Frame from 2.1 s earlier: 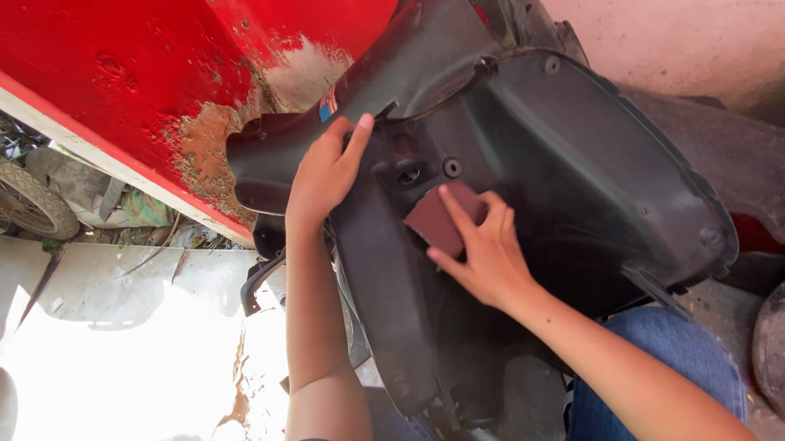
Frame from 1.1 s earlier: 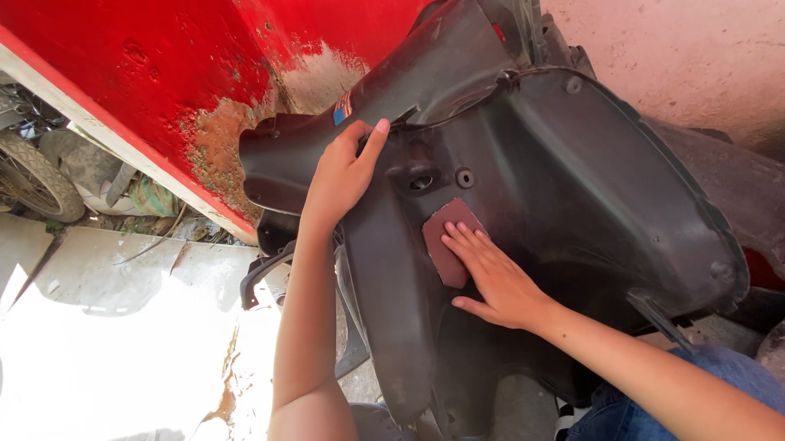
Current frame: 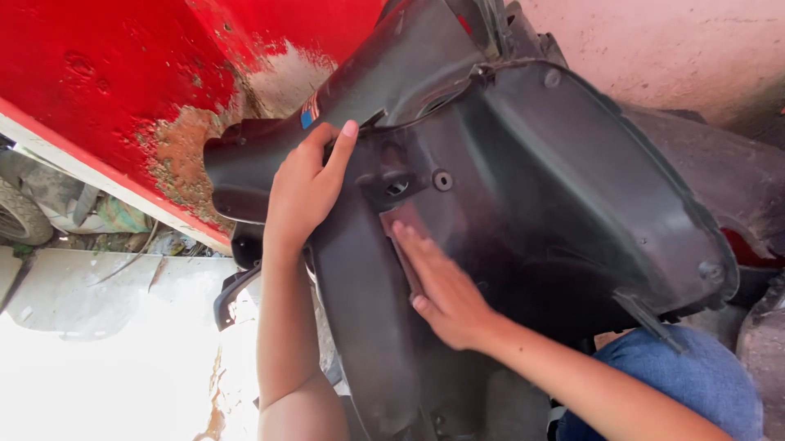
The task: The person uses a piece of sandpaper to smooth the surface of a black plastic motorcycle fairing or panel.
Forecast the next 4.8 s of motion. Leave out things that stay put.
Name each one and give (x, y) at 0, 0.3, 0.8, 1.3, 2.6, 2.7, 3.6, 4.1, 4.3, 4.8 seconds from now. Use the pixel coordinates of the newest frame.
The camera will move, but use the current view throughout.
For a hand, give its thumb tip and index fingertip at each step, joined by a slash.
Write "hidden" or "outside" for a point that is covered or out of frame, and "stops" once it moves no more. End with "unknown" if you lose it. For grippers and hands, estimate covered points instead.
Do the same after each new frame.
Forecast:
reddish-brown sandpaper piece: (406, 245) (417, 255) (425, 233) (431, 234) (421, 242) (432, 236) (430, 233) (484, 193) (515, 176) (538, 164)
left hand: (350, 126)/(336, 153) (357, 134)/(342, 152) (366, 138)/(345, 149) (364, 142)/(344, 147) (365, 144)/(339, 151) (362, 144)/(337, 150) (369, 150)/(343, 150) stops
right hand: (407, 298)/(405, 227) (416, 304)/(411, 237) (421, 278)/(423, 217) (414, 299)/(416, 228) (409, 311)/(407, 228) (413, 302)/(421, 219) (412, 298)/(416, 223) (452, 245)/(476, 181) (472, 222)/(508, 163) (498, 217)/(526, 156)

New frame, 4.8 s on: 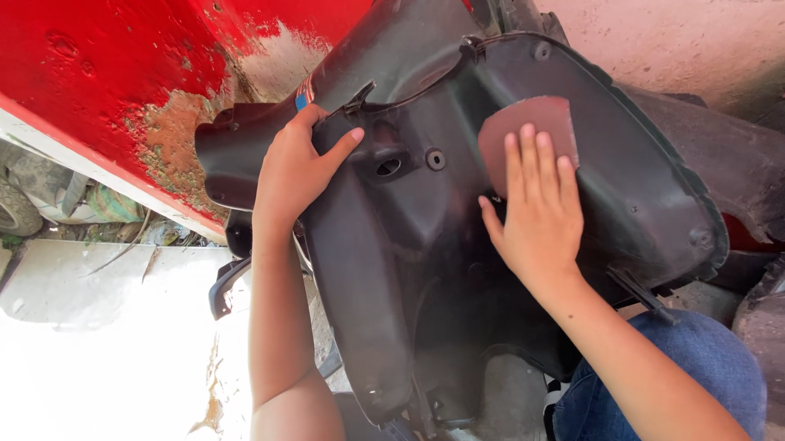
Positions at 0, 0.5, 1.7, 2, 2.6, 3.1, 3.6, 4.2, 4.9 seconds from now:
reddish-brown sandpaper piece: (527, 146) (495, 167) (489, 164) (494, 162) (505, 170) (506, 162) (507, 161) (470, 186) (525, 143)
right hand: (487, 201)/(515, 138) (512, 209)/(491, 169) (505, 208)/(483, 171) (509, 208)/(487, 173) (521, 217)/(509, 180) (526, 212)/(505, 168) (488, 210)/(501, 167) (456, 221)/(454, 177) (507, 186)/(507, 139)

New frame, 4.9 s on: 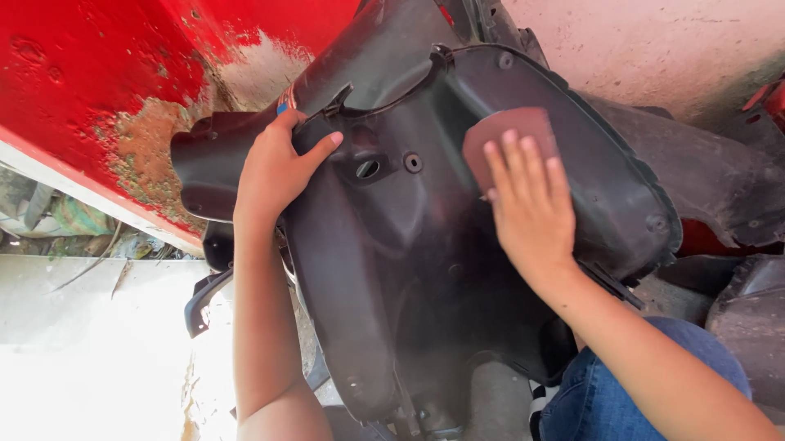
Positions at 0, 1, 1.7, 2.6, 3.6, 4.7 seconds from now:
reddish-brown sandpaper piece: (510, 151) (488, 186) (452, 188) (492, 160) (525, 125) (492, 129)
black plastic motorcycle fairing panel: (457, 218) (446, 213) (443, 209) (471, 232) stops
left hand: (338, 138)/(310, 131) (328, 135)/(301, 125) (322, 138)/(288, 129) (351, 143)/(324, 128) stops
right hand: (493, 192)/(493, 146) (502, 215)/(484, 178) (445, 228)/(442, 185) (482, 200)/(484, 153) (494, 169)/(507, 114) (464, 185)/(472, 134)

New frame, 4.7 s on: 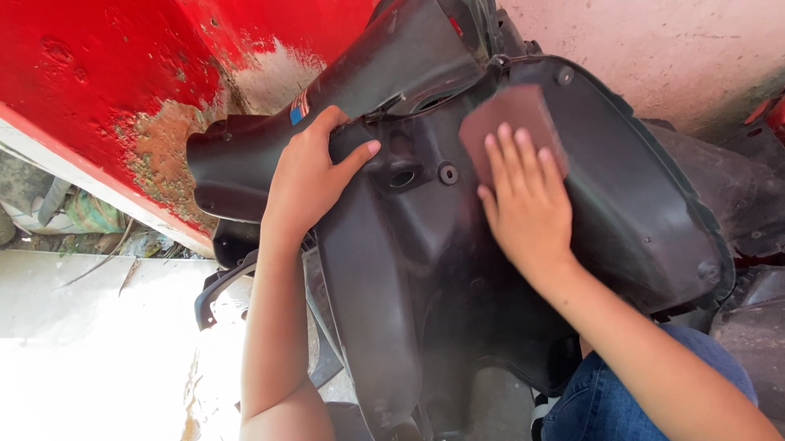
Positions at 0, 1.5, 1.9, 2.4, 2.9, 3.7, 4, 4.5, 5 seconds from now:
reddish-brown sandpaper piece: (512, 137) (468, 135) (438, 139) (422, 151) (414, 162) (416, 160) (415, 167) (437, 151) (449, 147)
left hand: (376, 146)/(347, 128) (375, 148)/(343, 128) (372, 147)/(345, 132) (353, 117)/(345, 132) (361, 120)/(347, 135) (356, 116)/(344, 137) (360, 119)/(347, 137) (360, 122)/(346, 137) (366, 126)/(349, 140)
right hand: (481, 191)/(492, 141) (461, 169)/(445, 131) (454, 169)/(432, 129) (440, 181)/(413, 139) (450, 189)/(415, 141) (440, 181)/(415, 145) (441, 186)/(415, 145) (453, 175)/(430, 134) (457, 175)/(438, 135)

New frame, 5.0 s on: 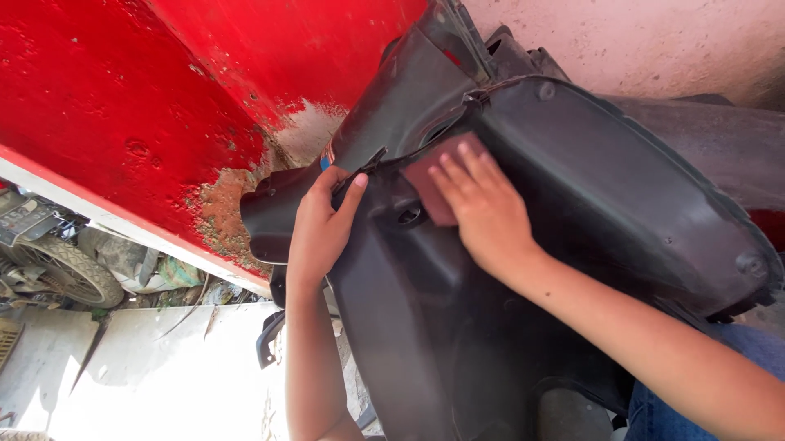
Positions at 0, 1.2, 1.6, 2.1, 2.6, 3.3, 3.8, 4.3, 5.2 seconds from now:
reddish-brown sandpaper piece: (445, 178) (473, 191) (475, 175) (470, 204) (446, 182) (431, 189) (393, 219) (384, 203) (376, 229)
left hand: (362, 175)/(352, 188) (366, 181)/(353, 188) (369, 181)/(353, 187) (371, 181)/(352, 185) (371, 185)/(353, 189) (324, 166)/(348, 182) (275, 158)/(352, 174) (280, 159)/(348, 170) (276, 163)/(348, 168)
right hand: (458, 202)/(433, 168) (471, 219)/(445, 185) (467, 202)/(447, 170) (465, 224)/(447, 191) (469, 204)/(433, 170) (459, 214)/(417, 177) (412, 239)/(367, 210) (392, 224)/(355, 194) (392, 245)/(350, 227)

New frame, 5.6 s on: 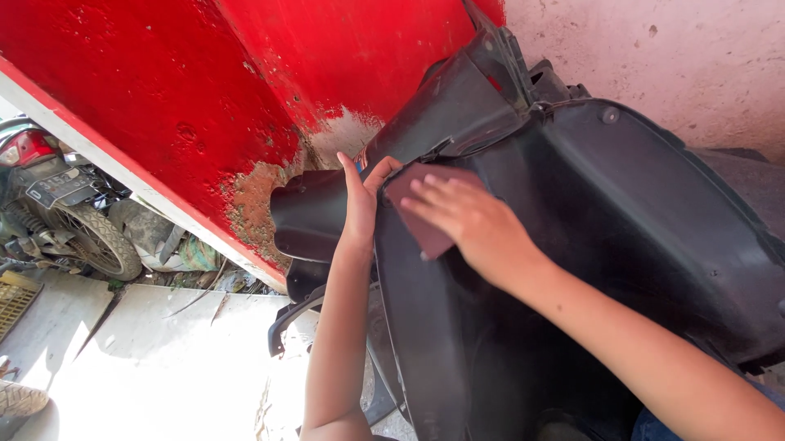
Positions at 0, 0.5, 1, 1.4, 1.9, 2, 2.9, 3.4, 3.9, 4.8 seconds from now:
reddish-brown sandpaper piece: (432, 206) (421, 223) (449, 202) (478, 195) (464, 198) (457, 204) (482, 196) (488, 191) (502, 197) (503, 182)
left hand: (341, 153)/(402, 171) (337, 153)/(402, 164) (353, 150)/(405, 176) (365, 151)/(399, 182) (369, 150)/(399, 182) (366, 151)/(395, 180) (371, 155)/(400, 176) stops
right hand: (441, 232)/(405, 208) (434, 240)/(396, 219) (468, 222)/(432, 196) (490, 217)/(457, 187) (487, 215)/(456, 183) (486, 218)/(451, 185) (497, 212)/(470, 184) (496, 226)/(478, 193) (528, 213)/(507, 176) (514, 204)/(503, 167)

